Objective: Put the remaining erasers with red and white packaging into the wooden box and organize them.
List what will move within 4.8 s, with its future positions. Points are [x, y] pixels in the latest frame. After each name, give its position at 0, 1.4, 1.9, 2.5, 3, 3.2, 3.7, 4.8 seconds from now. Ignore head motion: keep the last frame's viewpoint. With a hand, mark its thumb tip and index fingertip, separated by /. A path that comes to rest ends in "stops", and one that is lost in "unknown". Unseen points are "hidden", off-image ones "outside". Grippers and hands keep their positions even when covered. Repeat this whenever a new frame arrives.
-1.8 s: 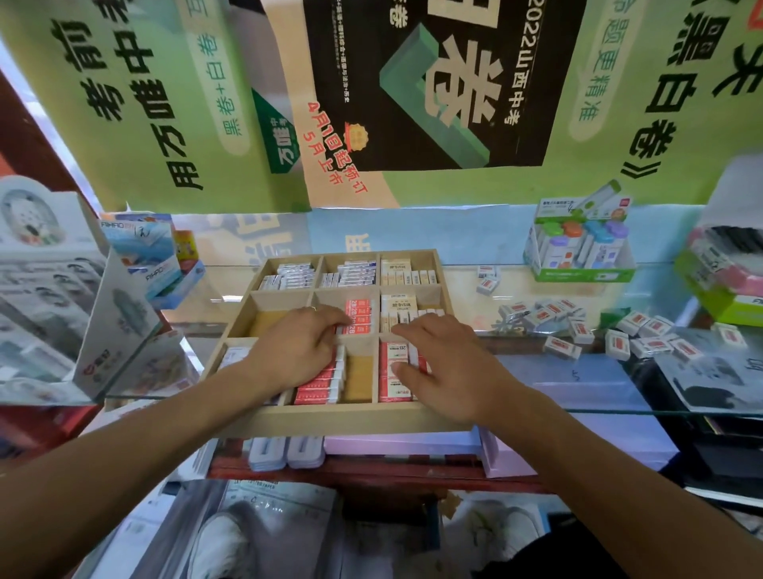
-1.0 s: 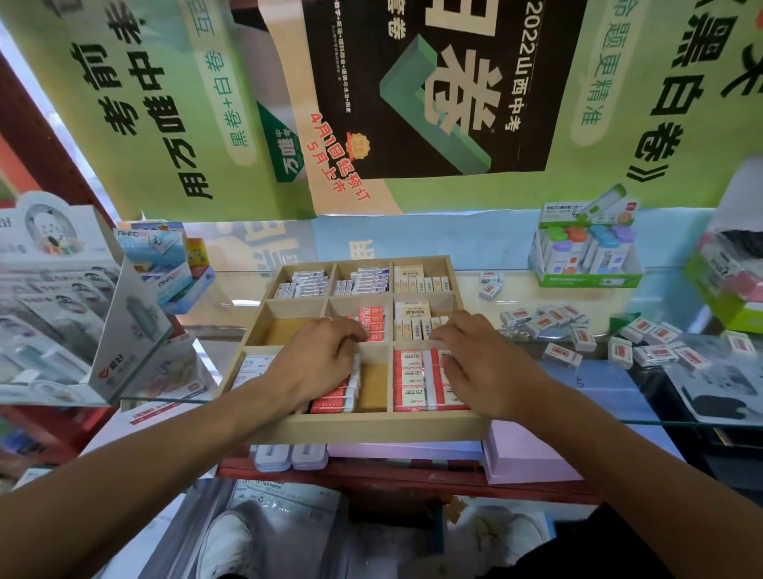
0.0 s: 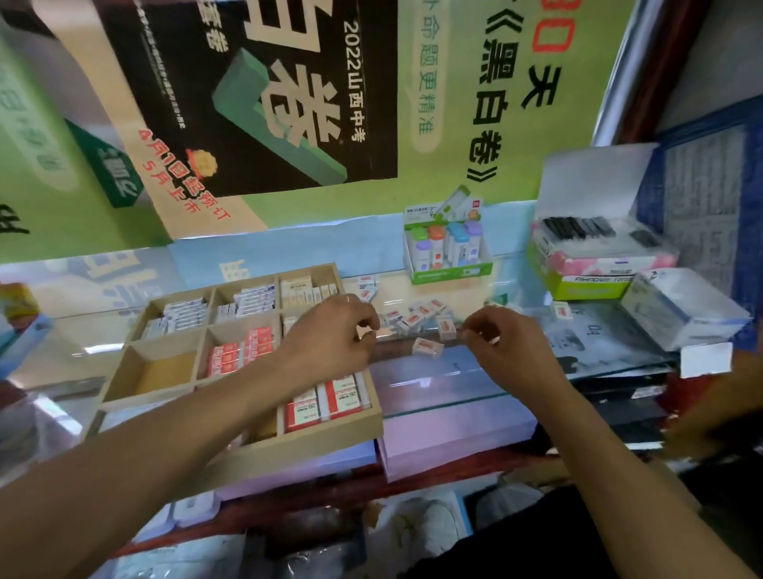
small red and white eraser: [428, 347] [443, 344] [438, 349] [426, 339] [268, 323] [211, 320] [160, 321] [148, 360]
small red and white eraser: hidden [419, 309] [398, 328] [382, 326] [244, 350] [194, 347] [150, 345] [145, 383]
left hand: [370, 333]/[376, 329] [409, 319]/[412, 304] [389, 334]/[388, 320] [374, 341]/[382, 318] [238, 358]/[244, 334] [180, 357]/[187, 332] [142, 365]/[137, 332] [100, 370]/[109, 356]
right hand: [468, 331]/[464, 328] [451, 350]/[442, 330] [432, 359]/[435, 334] [412, 354]/[434, 332] [271, 331]/[268, 300] [184, 355]/[210, 303] [148, 357]/[153, 310] [154, 347]/[146, 351]

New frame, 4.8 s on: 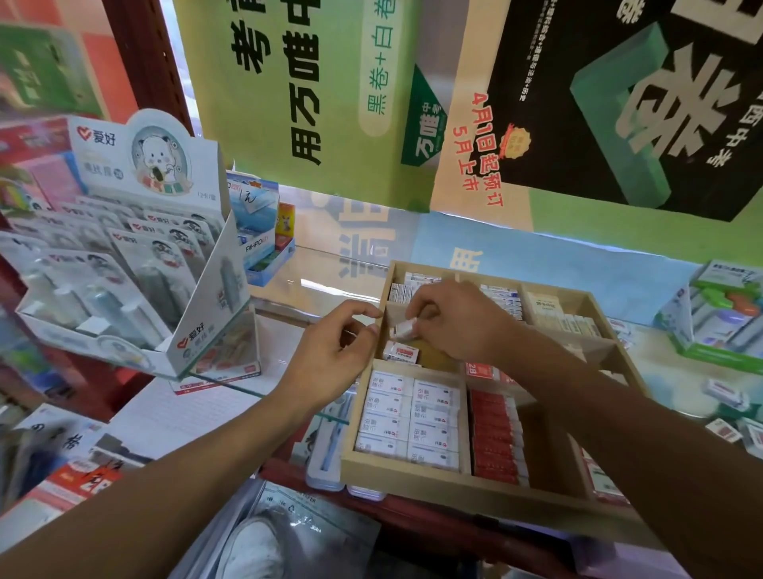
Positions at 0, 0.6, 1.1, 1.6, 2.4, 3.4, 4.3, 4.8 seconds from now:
left hand: [374, 323]/[384, 312] [374, 323]/[384, 312] [373, 325]/[384, 315] [373, 323]/[384, 313] [375, 325]/[386, 314] [375, 324]/[386, 315] [488, 326]/[508, 327] [746, 442]/[727, 418]
right hand: [419, 319]/[408, 319] [404, 348]/[398, 323] [406, 353]/[410, 342] [411, 335]/[404, 331] [399, 339]/[404, 336] [400, 344]/[401, 338] [586, 368]/[577, 356] outside

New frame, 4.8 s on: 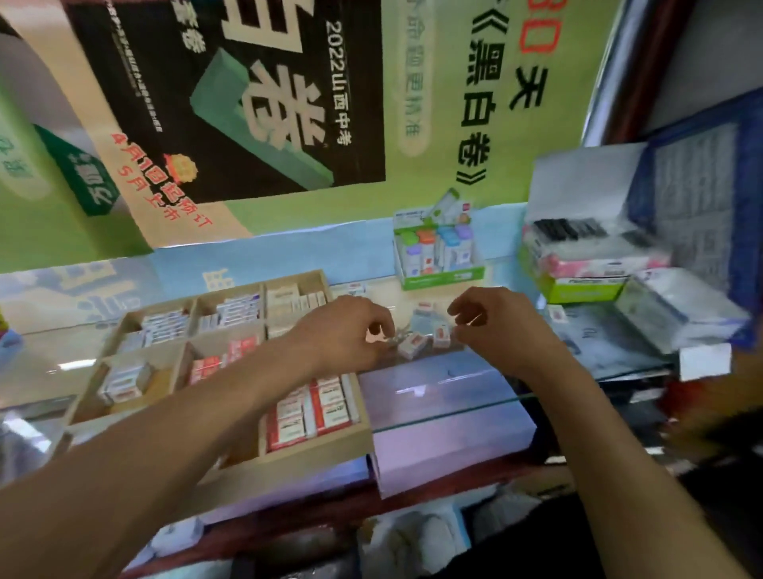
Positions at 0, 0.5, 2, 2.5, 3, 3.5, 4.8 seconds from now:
small red and white eraser: [442, 337] [445, 335] [166, 376] [119, 399] [111, 397] hidden hidden
left hand: [395, 347]/[393, 334] [413, 340]/[411, 318] [104, 403]/[107, 393] [71, 408]/[79, 399] [70, 407]/[74, 398] [85, 390]/[94, 380] [389, 317]/[384, 316]
right hand: [457, 328]/[449, 314] [448, 334]/[446, 319] [165, 381]/[168, 361] [133, 404]/[121, 395] [127, 399]/[106, 384] [148, 377]/[137, 376] [424, 322]/[412, 306]

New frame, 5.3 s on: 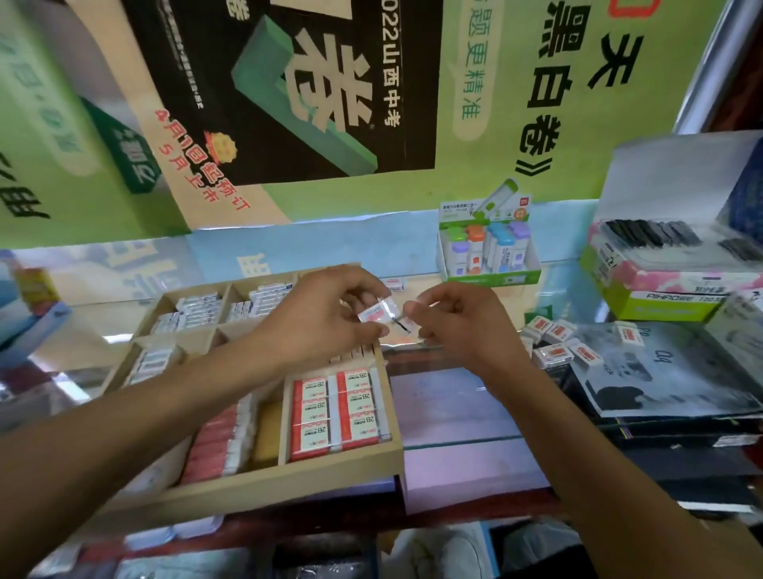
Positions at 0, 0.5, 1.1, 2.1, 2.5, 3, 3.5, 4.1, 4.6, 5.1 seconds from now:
small red and white eraser: [407, 324] [272, 346] [132, 365] [107, 387] [107, 395] [110, 394] [126, 393] [137, 389] [146, 386] [139, 382]
small red and white eraser: [379, 313] [261, 336] [139, 355] [142, 363] [148, 368] stops
left hand: [383, 330]/[391, 298] [246, 359]/[231, 332] [89, 369]/[92, 347] [72, 392]/[89, 391] [75, 392]/[92, 390] [98, 398]/[108, 398] [64, 412]/[119, 399] [73, 416]/[126, 406] [52, 426]/[125, 404] [98, 428]/[122, 414]
right hand: [403, 303]/[414, 307] [282, 339]/[268, 326] [151, 361]/[138, 343] [123, 383]/[124, 379] [127, 397]/[118, 385] [127, 394]/[114, 392] [150, 388]/[139, 386] [152, 389]/[158, 380] [153, 375]/[165, 364] [153, 368]/[162, 355]

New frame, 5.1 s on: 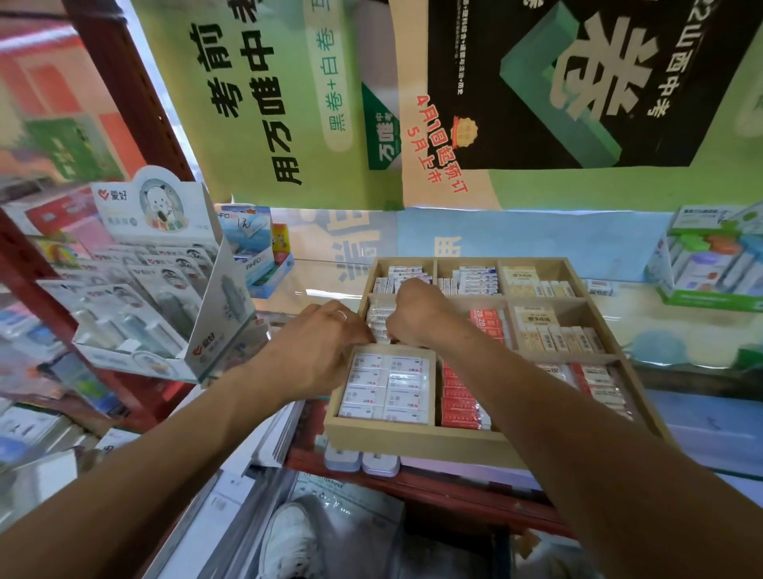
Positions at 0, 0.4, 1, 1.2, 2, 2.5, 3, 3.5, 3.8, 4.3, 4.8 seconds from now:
small red and white eraser: hidden hidden hidden hidden hidden hidden outside outside outside outside [675, 335]
small red and white eraser: hidden hidden hidden hidden hidden hidden [749, 360] [746, 363] [718, 371] [713, 380] hidden
left hand: [363, 360]/[370, 353] [360, 353]/[377, 349] [362, 358]/[376, 348] [347, 355]/[375, 337] [559, 295]/[575, 292] [612, 302]/[631, 293] outside outside [728, 373]/[728, 365] [724, 369]/[726, 350] [652, 337]/[647, 310]
right hand: [391, 321]/[396, 312] [400, 319]/[395, 320] [400, 324]/[401, 325] [419, 323]/[404, 322] [663, 316]/[656, 311] outside outside outside outside outside/[753, 366] [656, 351]/[655, 321]

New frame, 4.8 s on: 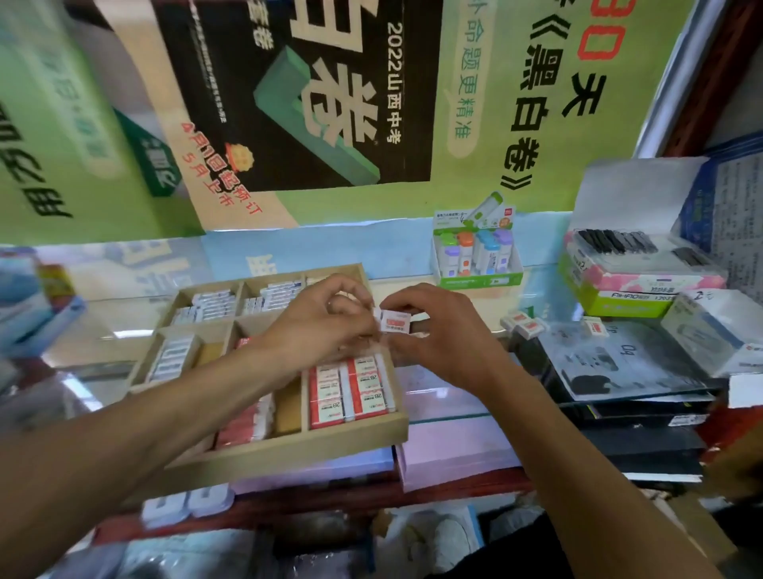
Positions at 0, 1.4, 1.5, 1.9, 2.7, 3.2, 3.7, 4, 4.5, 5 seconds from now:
small red and white eraser: [395, 321] [206, 344] [205, 344] [210, 342] [210, 342] [210, 342] [210, 342] [210, 342] [210, 342] hidden
small red and white eraser: hidden [419, 337] [419, 337] [419, 337] [419, 337] [427, 315] [422, 317] [388, 325] [252, 311] [185, 350]
small red and white eraser: hidden [445, 346] [445, 346] [445, 346] [445, 346] [465, 338] [446, 307] [405, 307] [248, 299] [180, 341]
left hand: [378, 326]/[371, 305] [153, 358]/[156, 340] [152, 359]/[158, 340] [153, 357]/[164, 336] [402, 330]/[411, 326] [424, 324]/[429, 306] [424, 330]/[425, 308] [390, 332]/[386, 317] [175, 336]/[186, 332] [133, 343]/[136, 344]
right hand: [385, 336]/[381, 312] [210, 342]/[208, 327] [206, 342]/[204, 331] [223, 334]/[217, 330] [459, 347]/[452, 318] [480, 342]/[478, 333] [450, 319]/[447, 291] [400, 324]/[405, 287] [250, 315]/[240, 286] [188, 361]/[190, 354]

